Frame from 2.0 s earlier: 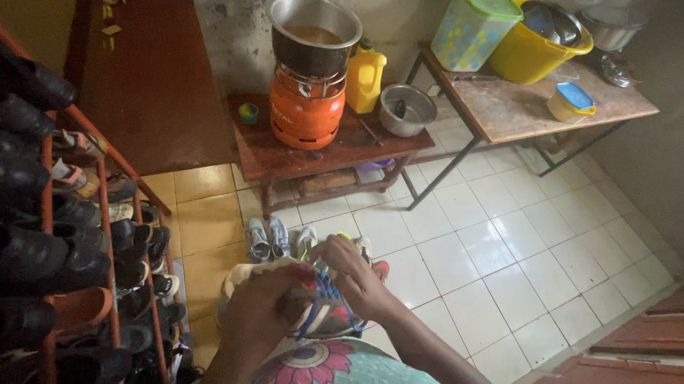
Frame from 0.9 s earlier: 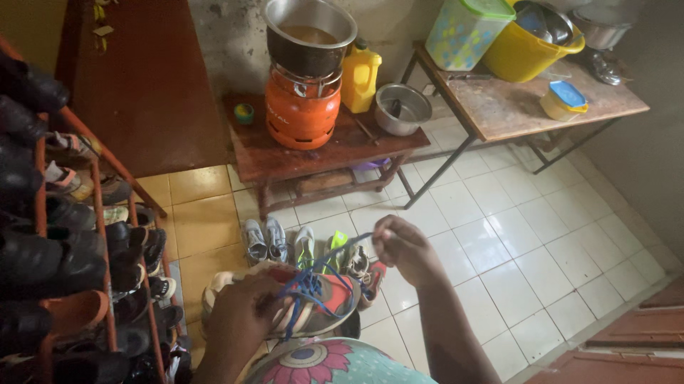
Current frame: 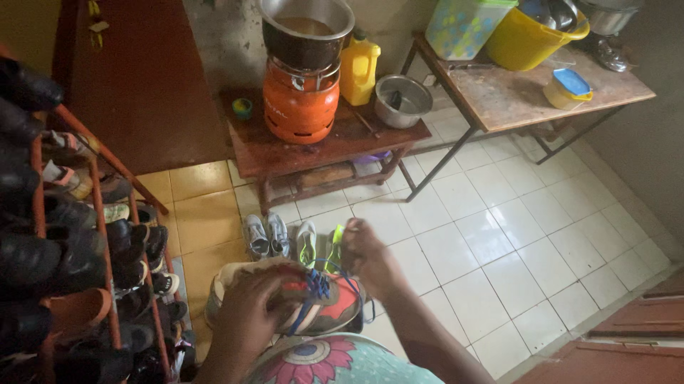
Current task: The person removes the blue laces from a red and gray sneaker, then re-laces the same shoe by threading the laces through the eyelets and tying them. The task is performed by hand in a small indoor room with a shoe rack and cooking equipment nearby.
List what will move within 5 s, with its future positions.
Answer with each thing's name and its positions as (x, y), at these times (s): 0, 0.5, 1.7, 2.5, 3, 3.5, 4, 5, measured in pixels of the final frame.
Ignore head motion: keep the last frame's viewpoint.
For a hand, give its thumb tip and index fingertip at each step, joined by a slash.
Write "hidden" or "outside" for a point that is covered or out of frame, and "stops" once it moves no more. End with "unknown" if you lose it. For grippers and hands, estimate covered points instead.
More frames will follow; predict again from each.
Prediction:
red and gray sneaker: (307, 303) (294, 306) (302, 306) (295, 290) (291, 287) (288, 282) (288, 278) (289, 268)
blue shoelace: (318, 285) (302, 316) (309, 312) (310, 290) (303, 293) (307, 271) (306, 259) (300, 255)
left hand: (305, 302)/(301, 275) (301, 300)/(298, 277) (305, 305)/(298, 284) (290, 286)/(280, 272) (287, 288)/(283, 274) (280, 285)/(273, 275) (287, 285)/(278, 274) (277, 278)/(270, 278)
right hand: (353, 243)/(348, 232) (306, 294)/(307, 279) (314, 286)/(304, 284) (305, 296)/(311, 269) (309, 288)/(309, 282) (422, 244)/(402, 254) (301, 297)/(292, 289) (312, 299)/(294, 288)

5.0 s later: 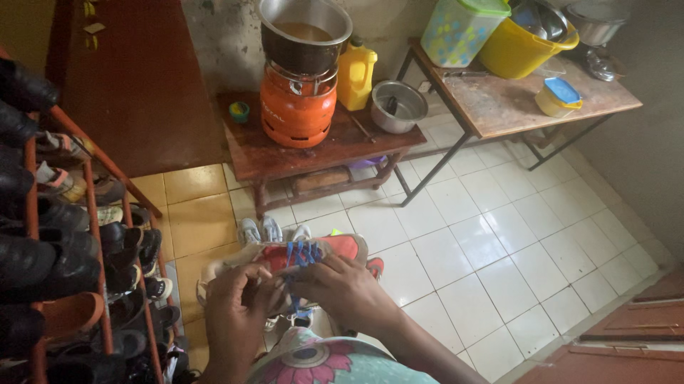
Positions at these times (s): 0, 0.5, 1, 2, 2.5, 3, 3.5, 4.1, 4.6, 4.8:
red and gray sneaker: (291, 269) (292, 277) (285, 275) (305, 281) (299, 281) (298, 286) (293, 299) (297, 301) stops
blue shoelace: (302, 256) (305, 267) (298, 264) (318, 269) (307, 272) (306, 277) (303, 278) (315, 317) (305, 280) (312, 281)
left hand: (279, 278)/(272, 279) (279, 284)/(271, 281) (263, 285)/(256, 280) (274, 280)/(279, 259) (268, 286)/(264, 268) (267, 278)/(266, 272) (272, 295)/(276, 270) (279, 295)/(283, 268) (279, 289)/(281, 267) (275, 290)/(278, 265)
right hand: (314, 300)/(296, 288) (317, 317)/(306, 309) (453, 229)/(433, 228) (323, 310)/(311, 301) (386, 263)/(366, 248) (339, 286)/(343, 274) (306, 267)/(304, 247) (301, 302)/(295, 293) (324, 284)/(312, 275) (327, 280)/(324, 272)

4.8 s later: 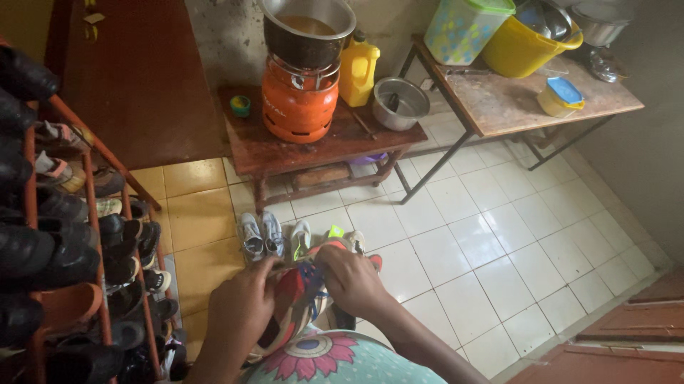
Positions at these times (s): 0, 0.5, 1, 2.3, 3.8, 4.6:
blue shoelace: (310, 274) (306, 266) (307, 266) (304, 264) (315, 253) (322, 294)
right hand: (325, 273)/(322, 265) (303, 290)/(308, 289) (300, 292)/(313, 293) (302, 294)/(309, 286) (299, 277)/(306, 274) (305, 269)/(305, 261)

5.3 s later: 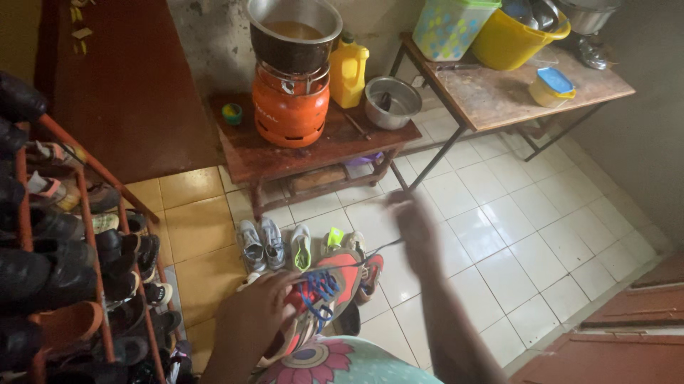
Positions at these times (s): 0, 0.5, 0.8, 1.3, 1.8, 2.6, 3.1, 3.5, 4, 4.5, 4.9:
red and gray sneaker: (312, 299) (307, 304) (312, 296) (301, 289) (296, 271) (298, 276) (295, 277) (294, 277) (294, 281) (289, 269) (285, 270)
blue shoelace: (320, 286) (319, 291) (324, 281) (307, 252) (313, 258) (323, 270) (317, 291) (316, 298) (313, 306) (312, 250) (310, 250)
left hand: (290, 303)/(296, 271) (302, 303)/(298, 275) (298, 291)/(298, 269) (273, 280)/(283, 252) (311, 291)/(301, 263) (304, 294)/(302, 283) (307, 296)/(300, 279) (304, 298)/(299, 283) (307, 298)/(297, 285) (297, 291)/(287, 269) (290, 295)/(281, 270)
right hand: (392, 212)/(388, 197) (322, 271)/(314, 264) (348, 241)/(344, 234) (309, 312)/(307, 295) (315, 286)/(311, 269) (341, 265)/(316, 240) (325, 282)/(314, 273) (321, 279)/(318, 274) (311, 282)/(311, 280) (304, 297)/(305, 281) (297, 295)/(298, 281)

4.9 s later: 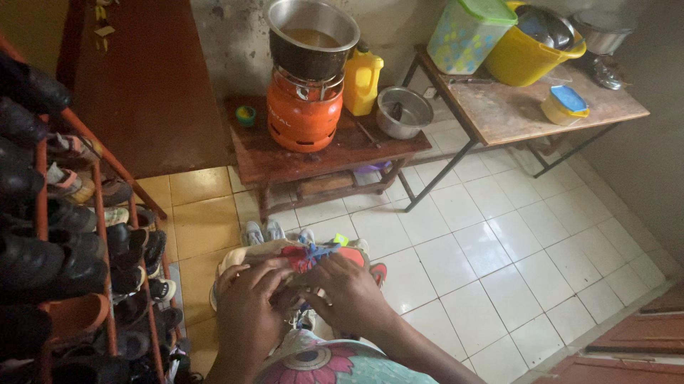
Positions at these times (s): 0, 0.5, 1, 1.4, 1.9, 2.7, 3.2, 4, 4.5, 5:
red and gray sneaker: (294, 271) (298, 277) (299, 277) (296, 272) (298, 269) (289, 265) (282, 256) (295, 265) (299, 271) (301, 282)
blue shoelace: (320, 253) (320, 294) (313, 307) (323, 257) (313, 259) (305, 253) (294, 245) (311, 253) (316, 251) (317, 265)
left hand: (298, 296)/(290, 271) (310, 298)/(302, 279) (312, 295)/(302, 273) (304, 291)/(297, 273) (294, 286)/(286, 271) (288, 279)/(279, 264) (277, 273)/(266, 261) (293, 282)/(283, 268) (300, 285)/(290, 274) (281, 279)/(291, 253)
right hand: (305, 297)/(306, 283) (329, 278)/(311, 270) (317, 301)/(314, 275) (311, 294)/(308, 284) (320, 358)/(322, 355) (306, 383)/(311, 373) (308, 299)/(303, 290) (326, 275)/(329, 271) (322, 286)/(316, 269) (315, 300)/(305, 298)

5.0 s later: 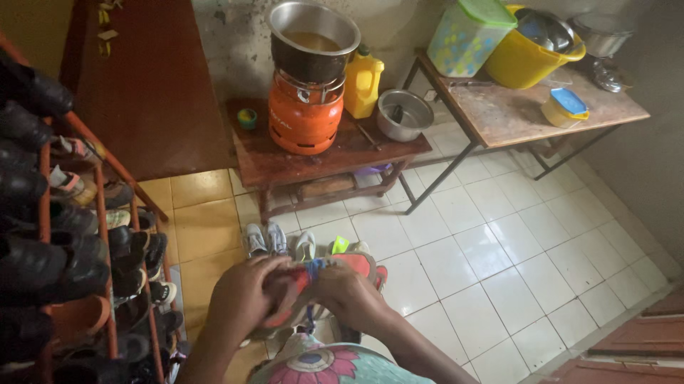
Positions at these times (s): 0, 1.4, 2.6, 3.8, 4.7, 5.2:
red and gray sneaker: (299, 286) (299, 299) (286, 294) (287, 294) (297, 303) (299, 313)
blue shoelace: (315, 269) (318, 314) (300, 277) (295, 260) (314, 297) (325, 318)
left hand: (279, 284)/(289, 257) (286, 290)/(288, 262) (271, 299)/(268, 275) (258, 287)/(260, 271) (271, 299)/(276, 275) (277, 304)/(279, 277)
right hand: (314, 304)/(304, 302) (301, 267)/(297, 253) (359, 264)/(359, 261) (285, 288)/(289, 280) (299, 282)/(303, 262) (299, 296)/(291, 279)

